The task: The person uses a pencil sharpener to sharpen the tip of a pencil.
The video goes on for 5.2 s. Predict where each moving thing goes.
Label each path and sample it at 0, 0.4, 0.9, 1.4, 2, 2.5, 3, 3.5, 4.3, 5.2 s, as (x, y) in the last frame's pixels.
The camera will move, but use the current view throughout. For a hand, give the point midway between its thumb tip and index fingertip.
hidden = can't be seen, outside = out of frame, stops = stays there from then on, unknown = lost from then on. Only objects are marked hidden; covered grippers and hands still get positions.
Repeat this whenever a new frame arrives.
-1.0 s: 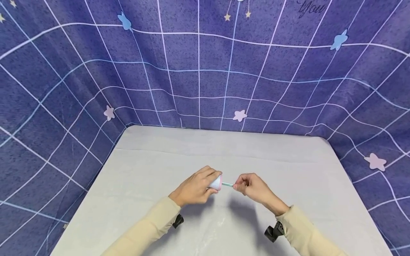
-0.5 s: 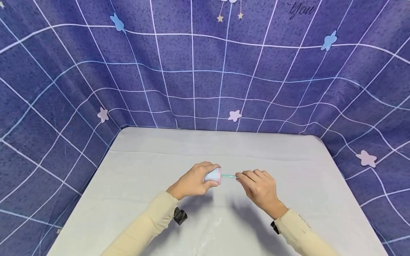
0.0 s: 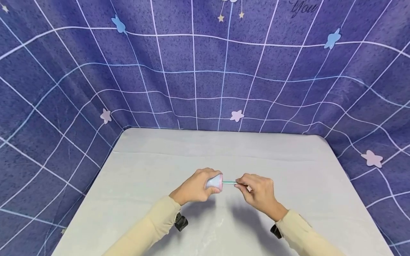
light blue and pink pencil sharpener: (215, 182) (218, 190) (216, 181) (210, 174) (216, 182) (217, 183) (211, 175) (210, 175) (217, 190) (212, 178)
green pencil: (233, 183) (232, 190) (234, 181) (230, 176) (234, 182) (232, 183) (230, 175) (231, 176) (232, 189) (232, 180)
left hand: (217, 183) (218, 189) (217, 179) (214, 178) (219, 183) (218, 181) (213, 175) (216, 180) (218, 188) (216, 183)
right hand: (231, 183) (232, 193) (231, 183) (233, 175) (233, 181) (230, 185) (230, 175) (233, 175) (229, 192) (233, 179)

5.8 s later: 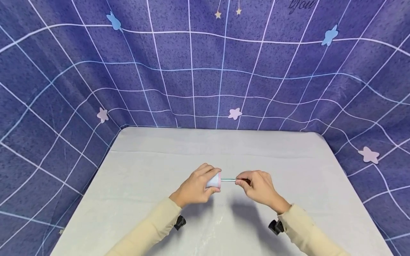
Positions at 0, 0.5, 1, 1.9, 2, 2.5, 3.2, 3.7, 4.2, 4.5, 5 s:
light blue and pink pencil sharpener: (214, 181) (215, 182) (211, 171) (215, 185) (217, 188) (213, 186) (209, 181) (212, 183) (219, 189) (214, 182) (211, 177)
green pencil: (232, 181) (232, 181) (229, 171) (233, 184) (233, 185) (232, 184) (230, 185) (231, 184) (233, 187) (233, 183) (233, 180)
left hand: (217, 180) (216, 180) (214, 172) (218, 184) (219, 184) (215, 184) (215, 186) (216, 185) (219, 186) (216, 180) (216, 178)
right hand: (231, 183) (230, 184) (229, 173) (230, 186) (230, 187) (231, 186) (232, 183) (228, 185) (231, 190) (231, 185) (234, 179)

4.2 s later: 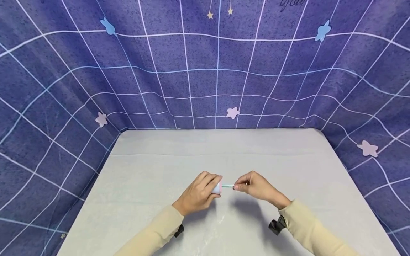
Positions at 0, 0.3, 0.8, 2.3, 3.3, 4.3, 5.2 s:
light blue and pink pencil sharpener: (217, 188) (213, 181) (210, 176) (211, 178) (212, 183) (210, 171) (207, 180)
green pencil: (231, 186) (231, 182) (231, 178) (231, 176) (230, 181) (228, 171) (226, 179)
left hand: (218, 186) (214, 179) (214, 178) (213, 176) (215, 183) (212, 170) (213, 180)
right hand: (229, 189) (229, 183) (232, 178) (230, 179) (228, 183) (228, 170) (224, 179)

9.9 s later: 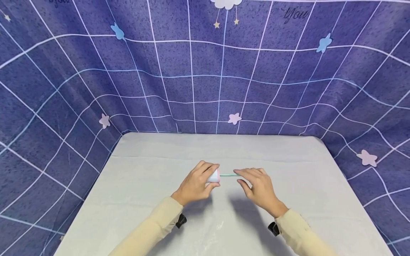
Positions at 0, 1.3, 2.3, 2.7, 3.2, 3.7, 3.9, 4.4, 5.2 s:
light blue and pink pencil sharpener: (214, 176) (214, 185) (208, 171) (211, 171) (214, 178) (216, 184) (217, 181) (210, 169) (213, 178)
green pencil: (232, 175) (231, 183) (227, 172) (229, 173) (229, 176) (231, 180) (232, 178) (228, 170) (230, 179)
left hand: (216, 174) (218, 183) (212, 170) (215, 171) (217, 177) (216, 179) (217, 176) (213, 168) (217, 179)
right hand: (232, 175) (227, 184) (229, 176) (230, 173) (228, 176) (227, 182) (227, 179) (229, 171) (228, 178)

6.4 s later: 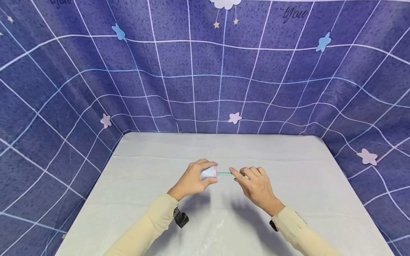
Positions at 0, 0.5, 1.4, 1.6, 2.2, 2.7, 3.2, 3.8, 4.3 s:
light blue and pink pencil sharpener: (209, 172) (211, 176) (218, 189) (214, 181) (209, 172) (213, 176) (213, 184) (210, 176) (210, 174)
green pencil: (229, 174) (229, 178) (232, 187) (232, 180) (229, 173) (232, 177) (230, 181) (229, 175) (230, 176)
left hand: (214, 172) (215, 178) (220, 186) (216, 179) (214, 171) (218, 178) (217, 182) (214, 175) (215, 174)
right hand: (228, 173) (230, 177) (231, 190) (228, 182) (230, 174) (232, 177) (228, 183) (228, 178) (230, 174)

